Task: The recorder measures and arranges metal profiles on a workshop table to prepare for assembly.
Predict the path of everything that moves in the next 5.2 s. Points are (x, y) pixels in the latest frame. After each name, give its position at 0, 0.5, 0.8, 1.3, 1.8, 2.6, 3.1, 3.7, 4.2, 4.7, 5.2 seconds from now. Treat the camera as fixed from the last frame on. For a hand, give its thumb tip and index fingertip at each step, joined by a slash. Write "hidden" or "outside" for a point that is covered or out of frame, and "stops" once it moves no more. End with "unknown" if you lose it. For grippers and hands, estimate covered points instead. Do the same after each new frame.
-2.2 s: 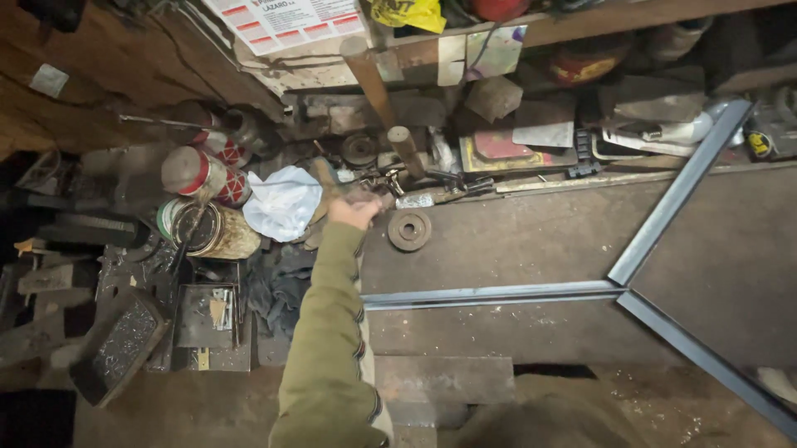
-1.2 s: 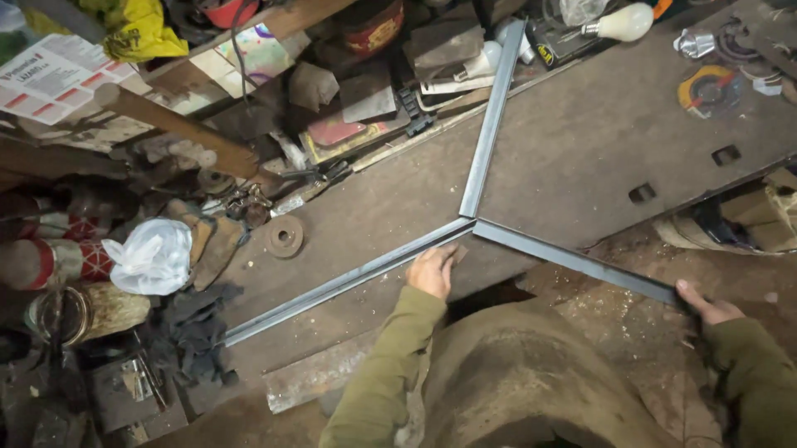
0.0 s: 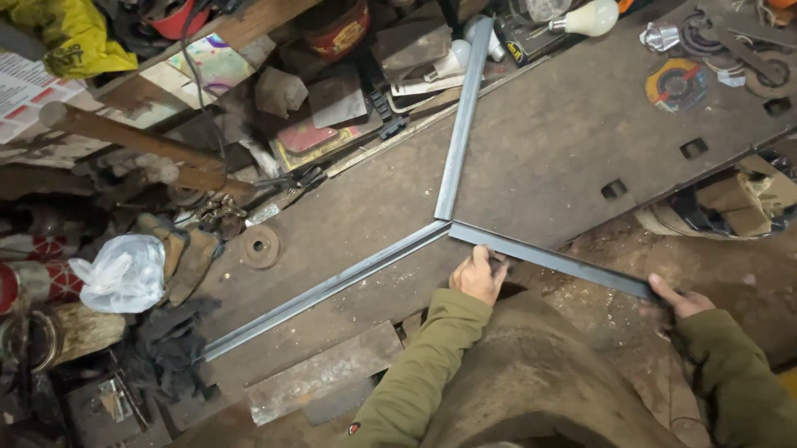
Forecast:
small rusty metal spacer: hidden hidden hidden hidden (213, 228) (419, 279) (497, 263) (496, 261) (499, 258) stops
left hand: (502, 264)/(487, 251) (230, 240)/(219, 239) (225, 235)/(214, 236) (245, 222)/(226, 223) (225, 228)/(210, 230) (420, 286)/(415, 273) (495, 274)/(486, 264) (498, 269)/(484, 260) (501, 267)/(485, 264) (493, 270)/(473, 251) (475, 263)/(462, 235)

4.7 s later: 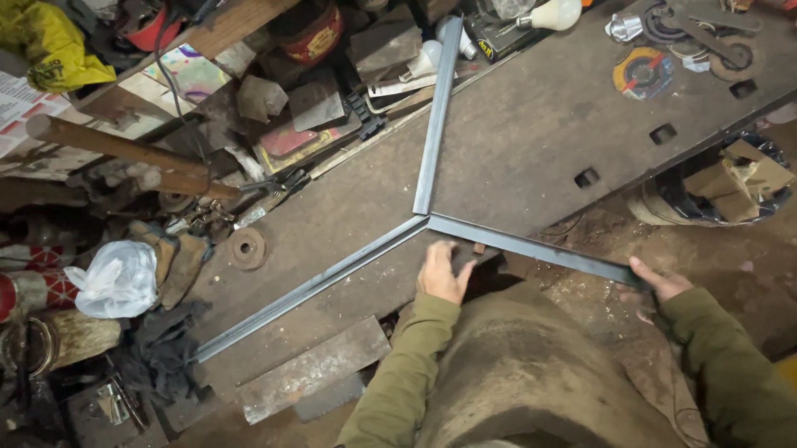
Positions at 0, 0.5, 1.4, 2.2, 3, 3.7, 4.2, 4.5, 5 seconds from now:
left hand: (474, 264)/(453, 246) (454, 258)/(440, 230) (439, 234)/(434, 226) (435, 234)/(432, 227) (435, 235)/(432, 226) (371, 254)/(360, 240) (353, 271)/(342, 262) stops
right hand: (633, 261)/(622, 281) (635, 260)/(626, 285) (640, 261)/(641, 270) (636, 257)/(647, 264) (637, 263)/(633, 271) (643, 258)/(642, 263) stops

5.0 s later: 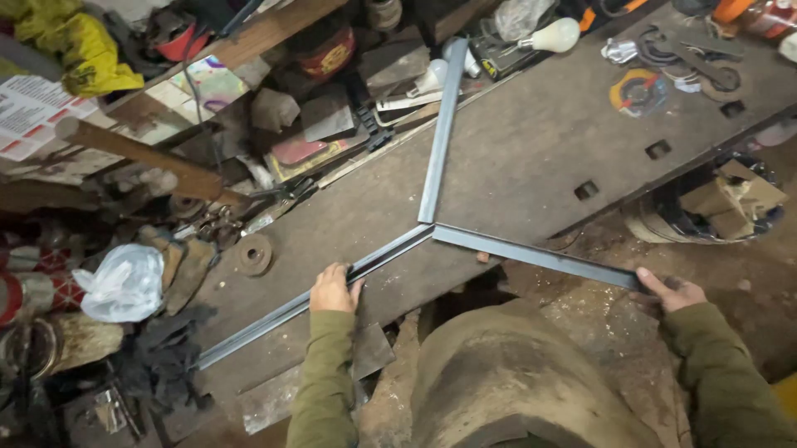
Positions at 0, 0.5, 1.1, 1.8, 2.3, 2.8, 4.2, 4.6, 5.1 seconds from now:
short steel profile: (543, 259) (542, 260) (542, 259) (541, 259) (541, 260) (539, 262) (566, 236) (576, 204) (576, 203)
left hand: (362, 281)/(348, 266) (362, 279)/(347, 263) (362, 278)/(348, 263) (362, 278)/(347, 263) (363, 279)/(348, 264) (364, 281)/(349, 265) (455, 309)/(446, 298) (410, 325)/(392, 301) (402, 323)/(389, 303)
right hand: (644, 271)/(645, 279) (642, 276)/(639, 279) (642, 276)/(640, 281) (641, 275)/(639, 279) (637, 277)/(638, 282) (633, 274)/(637, 279) (664, 271)/(642, 274) (684, 222)/(651, 232) (692, 221)/(645, 242)

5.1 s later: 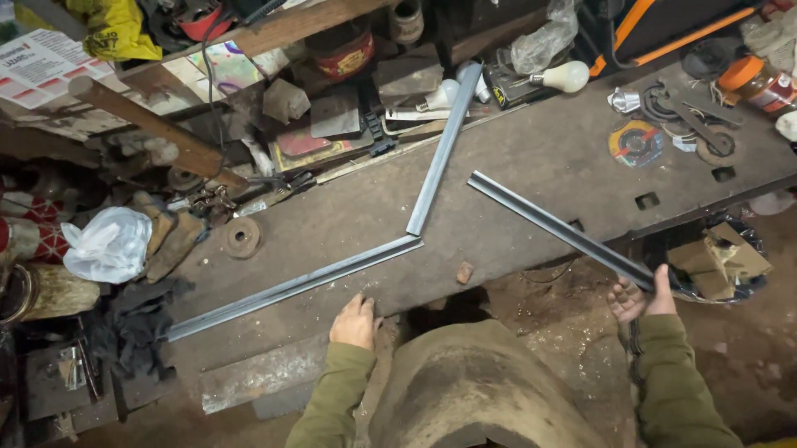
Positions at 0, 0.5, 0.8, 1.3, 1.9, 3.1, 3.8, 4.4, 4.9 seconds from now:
long steel profile: (295, 286) (295, 286) (295, 286) (296, 285) (299, 301) (401, 365) (396, 379) (344, 385) (349, 381)
left hand: (379, 321)/(370, 299) (380, 321)/(371, 301) (380, 322)/(370, 301) (316, 282)/(304, 268) (296, 304)/(298, 300) (401, 361)/(382, 329) (398, 367)/(377, 335) (341, 373)/(324, 348) (342, 372)/(322, 347)
right hand: (670, 267)/(624, 280) (590, 297)/(585, 301) (545, 357)/(559, 340) (547, 364)/(563, 348) (543, 371)/(560, 360) (558, 337)/(564, 308) (550, 333)/(552, 306) (547, 336)/(551, 307) (548, 335)/(552, 319)

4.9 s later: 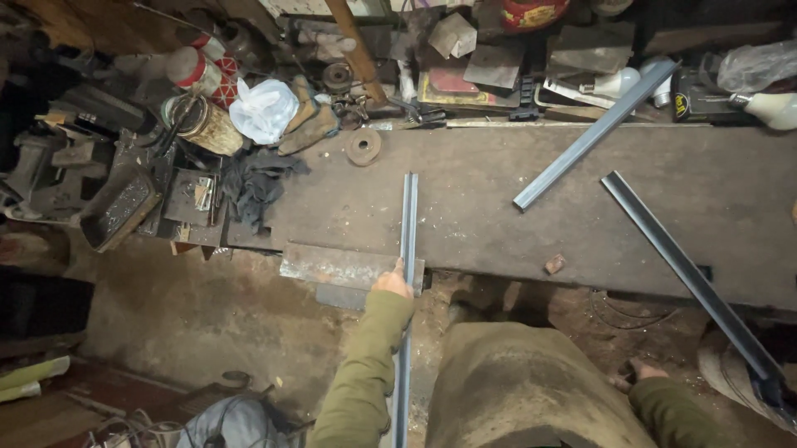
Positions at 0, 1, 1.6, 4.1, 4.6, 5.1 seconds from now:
long steel profile: (406, 296) (406, 283) (405, 283) (400, 272) stops
left hand: (403, 286)/(397, 258) (407, 281)/(402, 254) (406, 278)/(400, 256) (408, 271)/(398, 247) stops
right hand: (610, 379)/(623, 368) (618, 375)/(617, 346) (622, 368)/(619, 346) unknown

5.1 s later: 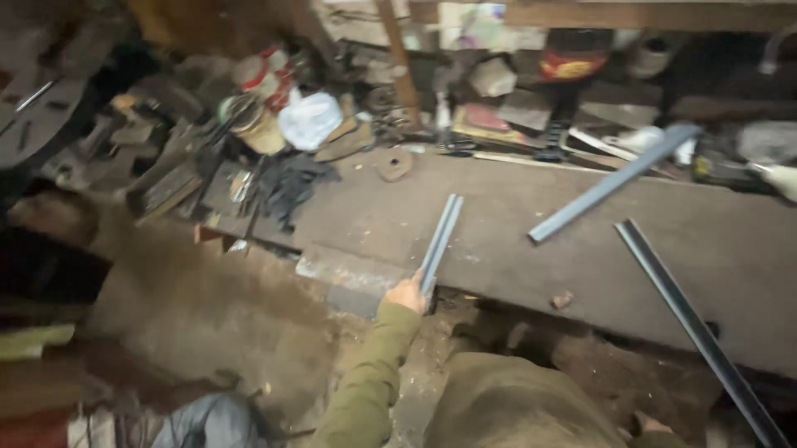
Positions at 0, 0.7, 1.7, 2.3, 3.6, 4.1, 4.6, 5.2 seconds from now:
long steel profile: (420, 296) (413, 300) (407, 255) (420, 239) (420, 249) (417, 250) (424, 249) (417, 248)
short steel profile: (697, 332) (697, 332) (697, 332) (697, 332) (697, 332) (695, 325) (686, 350) (598, 400)
small rusty metal spacer: (562, 299) (562, 299) (562, 299) (562, 299) (594, 284) stops
left hand: (426, 290)/(421, 271) (411, 301)/(417, 271) (403, 253)/(435, 244) (422, 239)/(454, 243) (419, 258)/(425, 241) (413, 261)/(426, 246) (426, 258)/(436, 246) (419, 257)/(425, 244)

